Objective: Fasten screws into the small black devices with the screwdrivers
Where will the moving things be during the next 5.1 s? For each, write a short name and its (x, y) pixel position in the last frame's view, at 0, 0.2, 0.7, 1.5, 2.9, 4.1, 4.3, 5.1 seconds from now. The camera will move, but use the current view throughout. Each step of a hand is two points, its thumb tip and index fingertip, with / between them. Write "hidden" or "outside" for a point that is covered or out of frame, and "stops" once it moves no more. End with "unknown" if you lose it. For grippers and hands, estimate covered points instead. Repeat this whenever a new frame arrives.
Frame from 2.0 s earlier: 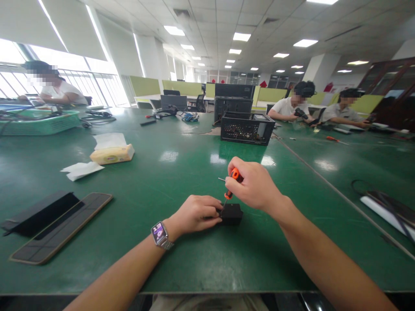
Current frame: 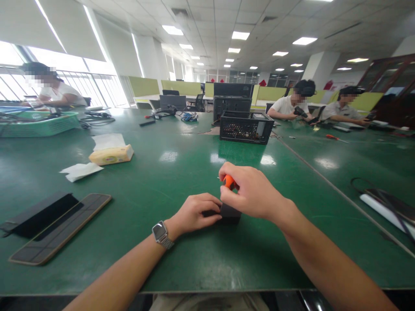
orange and black screwdriver: (228, 185) (227, 187) (231, 185) (230, 186) (232, 188) (231, 195) stops
left hand: (220, 217)/(221, 215) (219, 215)/(222, 215) (221, 216)/(222, 216) (220, 217)/(224, 216) (221, 217)/(223, 216) (223, 217)/(229, 214) (223, 215)/(230, 215) (223, 215)/(226, 216)
right hand: (224, 188)/(224, 184) (221, 177)/(226, 178) (229, 182)/(230, 181) (224, 182)/(229, 182) (231, 189)/(229, 185) (229, 181)/(230, 185) (230, 182)/(230, 186) (221, 176)/(226, 182)

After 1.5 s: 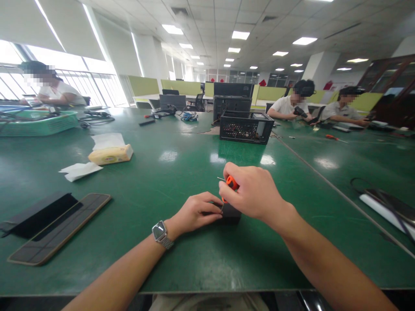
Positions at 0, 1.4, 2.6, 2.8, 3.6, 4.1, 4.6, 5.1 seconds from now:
orange and black screwdriver: (230, 186) (231, 188) (230, 195) (231, 196) (229, 195) (230, 189) (231, 191) (243, 194)
right hand: (224, 182)/(229, 182) (230, 189)/(229, 185) (229, 181)/(230, 185) (230, 182)/(230, 186) (221, 176)/(226, 182) (225, 184)/(222, 183) (229, 196)/(225, 192) (226, 197)/(227, 188)

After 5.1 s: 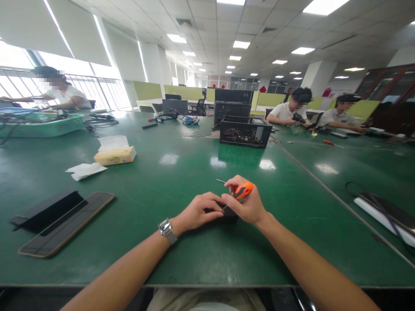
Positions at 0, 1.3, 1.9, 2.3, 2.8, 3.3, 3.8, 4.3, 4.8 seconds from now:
orange and black screwdriver: (240, 194) (246, 208) (247, 209) (247, 209) (247, 211) (243, 206) (227, 194) (219, 189) (215, 191)
small black box device: (227, 215) (214, 210) (214, 209) (214, 210) (213, 209) (212, 210) (224, 212) stops
left hand: (222, 216)/(223, 215) (220, 217)/(223, 206) (220, 217)/(223, 205) (220, 216)/(223, 205) (221, 216)/(224, 205) (221, 212)/(223, 209) (220, 214)/(220, 213) stops
right hand: (224, 196)/(225, 188) (219, 204)/(224, 213) (219, 206)/(223, 214) (219, 207)/(223, 215) (219, 207)/(223, 215) (217, 204)/(223, 198) (230, 180)/(236, 176) (221, 178)/(227, 182) (215, 174)/(220, 174)

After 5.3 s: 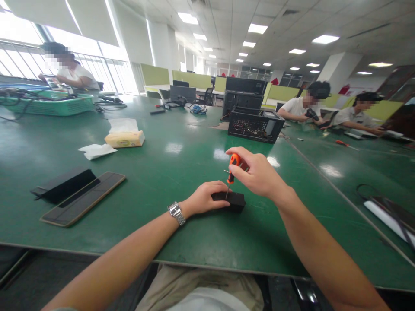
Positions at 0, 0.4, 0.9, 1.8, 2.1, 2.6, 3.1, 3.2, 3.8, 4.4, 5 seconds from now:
orange and black screwdriver: (231, 175) (259, 196) (243, 187) (244, 199) stops
thin silver screwdriver: (227, 171) (227, 171) (227, 171) (241, 176) (246, 167) (235, 180) (254, 180) (255, 179) (255, 181) stops
left hand: (230, 206)/(232, 195) (229, 205)/(234, 195) (228, 204)/(234, 194) (229, 204)/(233, 193) (229, 205)/(231, 192) (221, 185)/(224, 184) (235, 206)/(238, 185) (234, 205)/(239, 193) (227, 204)/(239, 197) (229, 199)/(237, 196) (229, 199)/(237, 196)
right hand: (234, 166)/(226, 157) (247, 183)/(248, 181) (235, 187)/(238, 181) (246, 179)/(245, 183) (252, 172)/(250, 176) (246, 178)/(247, 179) (256, 174)/(258, 179) (256, 173)/(260, 178) (253, 174)/(260, 180) stops

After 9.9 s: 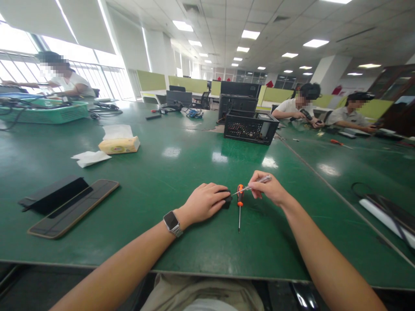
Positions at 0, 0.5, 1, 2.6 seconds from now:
thin silver screwdriver: (250, 187) (248, 188) (248, 188) (238, 196)
left hand: (224, 202)/(231, 196) (224, 202)/(230, 196) (224, 202)/(227, 191) (224, 201)/(226, 187)
right hand: (248, 185)/(253, 187) (244, 188)/(246, 190) (248, 187)/(246, 188) (240, 197)/(246, 202)

